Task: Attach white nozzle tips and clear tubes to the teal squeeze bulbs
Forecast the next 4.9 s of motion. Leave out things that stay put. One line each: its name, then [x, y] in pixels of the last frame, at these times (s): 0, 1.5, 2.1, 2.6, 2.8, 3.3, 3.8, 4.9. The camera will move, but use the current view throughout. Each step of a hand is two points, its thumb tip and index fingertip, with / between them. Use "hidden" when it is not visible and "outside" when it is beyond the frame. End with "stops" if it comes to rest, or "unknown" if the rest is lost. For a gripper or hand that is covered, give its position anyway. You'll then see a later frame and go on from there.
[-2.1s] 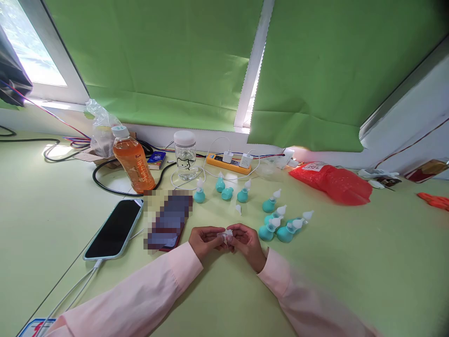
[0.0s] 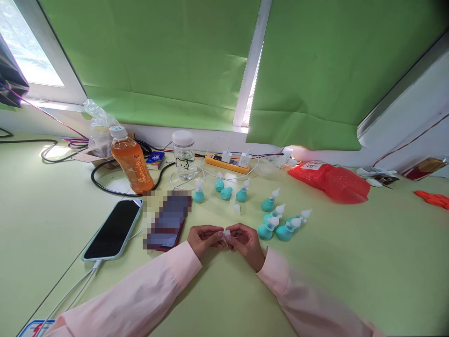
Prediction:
teal squeeze bulb: [226, 194] [226, 194] [226, 194] [226, 194] [226, 192] [224, 201] [236, 239] [241, 242]
clear connector tube: [226, 236] [224, 234] [225, 234] [212, 227] [210, 225] [207, 223] [216, 229] [225, 239]
left hand: [225, 234]/[225, 231] [225, 234]/[222, 229] [225, 237]/[224, 230] [220, 228]/[217, 225] [218, 227]/[215, 223] [214, 224]/[211, 215] [217, 222]/[212, 225] [228, 239]/[225, 234]
right hand: [226, 238]/[227, 234] [226, 238]/[226, 232] [227, 236]/[227, 235] [226, 215]/[223, 199] [219, 203]/[220, 190] [223, 212]/[217, 205] [240, 252]/[240, 241] [235, 244]/[237, 237]

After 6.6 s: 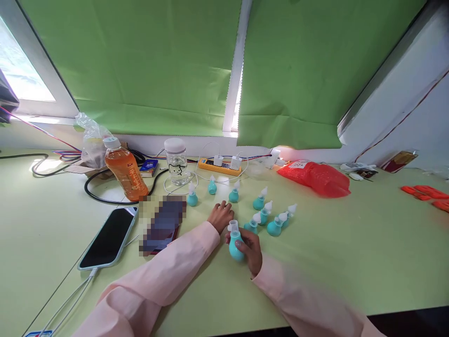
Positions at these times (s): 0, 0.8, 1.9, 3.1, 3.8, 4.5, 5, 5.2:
teal squeeze bulb: [236, 248] [234, 246] [239, 250] [236, 250] [228, 230] [218, 202] stops
clear connector tube: [234, 227] [222, 235] [224, 238] [226, 236] [223, 217] [218, 195] stops
white nozzle tip: [222, 216] [213, 225] [217, 233] [219, 230] [220, 208] [219, 190] stops
teal squeeze bulb: [192, 199] [192, 199] [192, 199] [192, 199] [192, 199] [207, 218] [220, 235] [227, 242]
white nozzle tip: [192, 187] [192, 187] [192, 187] [192, 187] [192, 187] [201, 202] [209, 214] [213, 220]
clear connector tube: [192, 193] [192, 193] [192, 193] [192, 193] [192, 193] [204, 209] [214, 223] [219, 229]
left hand: [231, 216]/[234, 217] [216, 229]/[215, 225] [215, 231]/[219, 230] [218, 228]/[220, 226] [223, 213]/[223, 209] [206, 188]/[208, 178] [201, 204]/[206, 201] [217, 222]/[219, 212]
right hand: [235, 242]/[228, 239] [226, 247]/[234, 253] [231, 245]/[227, 249] [227, 241]/[226, 250] [229, 240]/[225, 233] [215, 256]/[217, 250] [220, 256]/[221, 241] [224, 253]/[227, 229]

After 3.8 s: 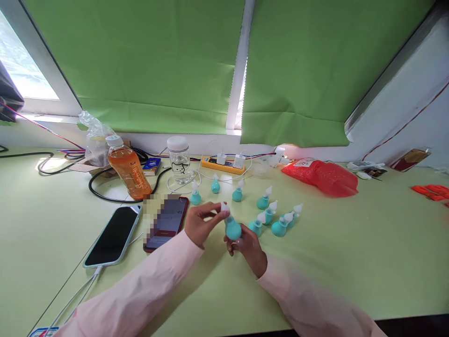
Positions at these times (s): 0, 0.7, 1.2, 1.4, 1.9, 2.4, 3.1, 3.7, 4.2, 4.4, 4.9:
teal squeeze bulb: [233, 229] [221, 201] stops
clear connector tube: [228, 216] [222, 194] stops
white nozzle tip: [224, 208] [223, 188] stops
teal squeeze bulb: [195, 198] [210, 217] [224, 235] [231, 243] [235, 242] [238, 242] [235, 244] [235, 242] [235, 245] [235, 246] [239, 246]
white nozzle tip: [194, 186] [205, 202] [213, 214] [217, 220] [212, 227] [209, 224] stops
clear connector tube: [194, 192] [207, 208] [218, 223] [223, 229] [220, 234] [223, 235] stops
left hand: [227, 212]/[228, 208] [210, 187]/[212, 176] [205, 203]/[210, 200] [222, 222]/[224, 212] [219, 230]/[218, 225] [212, 227]/[215, 220] [225, 239]/[226, 235] [220, 237]/[223, 233] [219, 238]/[222, 236] [220, 237]/[222, 237] [220, 237]/[221, 240]
right hand: [234, 240]/[229, 233] [220, 256]/[222, 250] [225, 257]/[225, 241] [229, 254]/[232, 229] [229, 247]/[229, 239] [232, 245]/[234, 237] [236, 236]/[230, 241] [228, 248]/[233, 243] [227, 251]/[237, 250] [227, 252]/[237, 251] [235, 243]/[241, 246]

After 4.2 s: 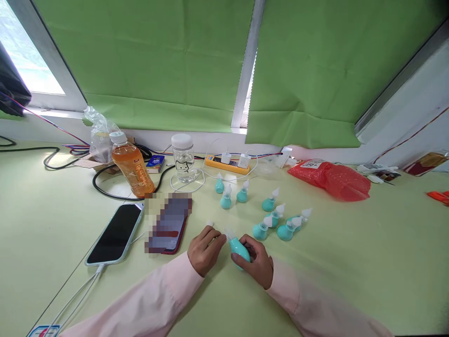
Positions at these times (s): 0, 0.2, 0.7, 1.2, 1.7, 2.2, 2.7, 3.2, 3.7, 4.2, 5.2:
teal squeeze bulb: [240, 250] [240, 250] [244, 251] [251, 247] [248, 249] [242, 257] [242, 258] [251, 242] [243, 236] [238, 235] [239, 235]
clear connector tube: [229, 236] [229, 235] [230, 237] [236, 232] [233, 234] [223, 251] [225, 257] [211, 232] [212, 233] [215, 230] hidden
left hand: [223, 241]/[227, 240] [224, 240]/[226, 241] [225, 240]/[225, 243] [224, 241]/[224, 244] [217, 238]/[218, 238] [233, 246]/[221, 260] [232, 245]/[221, 259] [214, 222]/[209, 240] [213, 239]/[213, 229] [212, 236]/[213, 227] [213, 230]/[214, 228]
right hand: [231, 255]/[242, 254] [231, 257]/[242, 256] [240, 247]/[246, 251] [247, 242]/[250, 247] [244, 245]/[247, 248] [235, 264]/[231, 253] [235, 257]/[236, 260] [250, 234]/[241, 242] [242, 240]/[238, 230] [239, 240]/[236, 224] [240, 242]/[237, 227]

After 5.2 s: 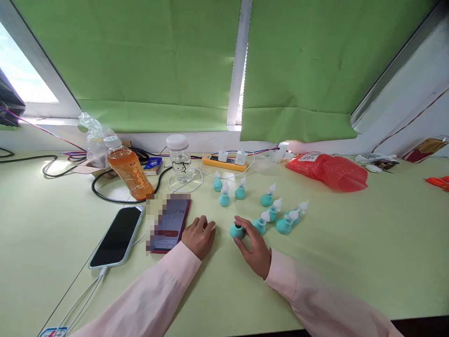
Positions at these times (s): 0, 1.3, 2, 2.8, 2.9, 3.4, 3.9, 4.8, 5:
teal squeeze bulb: [237, 231] [237, 232] [237, 232] [230, 208] stops
teal squeeze bulb: [259, 227] [259, 227] [259, 227] [263, 241] [259, 243] [253, 259] [249, 245] [245, 249] [245, 250]
white nozzle tip: [266, 215] [266, 215] [265, 216] [259, 220] [249, 225] [228, 243] [223, 232] [215, 215] [215, 215]
clear connector tube: [262, 221] [262, 221] [262, 221] [261, 229] [254, 233] [240, 254] [237, 236] [232, 243] [232, 243]
left hand: [212, 228]/[213, 226] [215, 231]/[219, 229] [220, 230]/[225, 222] [232, 215]/[233, 203] [237, 218]/[236, 210] [230, 231]/[223, 256] [220, 234]/[221, 223] [231, 241]/[232, 244] [231, 241]/[232, 245]
right hand: [238, 238]/[234, 223] [238, 242]/[236, 226] [256, 232]/[269, 212] [260, 242]/[259, 220] [256, 245]/[250, 226] [241, 263]/[236, 254] [242, 245]/[242, 237] [238, 249]/[233, 240] [238, 248]/[233, 240]

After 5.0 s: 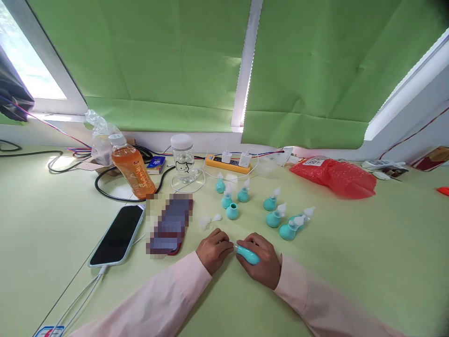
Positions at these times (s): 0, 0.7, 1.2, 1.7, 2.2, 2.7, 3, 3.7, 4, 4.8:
teal squeeze bulb: [248, 255] [248, 256] [247, 258] [247, 260] [248, 257] [248, 259] [255, 245] [251, 263] [251, 265] [256, 226]
clear connector tube: [234, 247] [235, 248] [235, 250] [235, 252] [235, 249] [234, 251] [241, 234] [231, 261] [232, 263] hidden
left hand: [233, 245]/[234, 249] [233, 248]/[230, 252] [232, 249]/[232, 252] [228, 245]/[230, 250] [232, 246]/[233, 251] [225, 236]/[227, 240] [219, 239]/[218, 242] [243, 264]/[228, 273] [243, 263]/[229, 278] [217, 236]/[220, 228]
right hand: [240, 253]/[235, 244] [240, 254]/[237, 247] [241, 255]/[236, 249] [239, 257]/[234, 250] [240, 255]/[236, 247] [240, 256]/[236, 249] [246, 245]/[244, 236] [237, 277]/[239, 263] [244, 284]/[242, 271] [253, 228]/[253, 219]

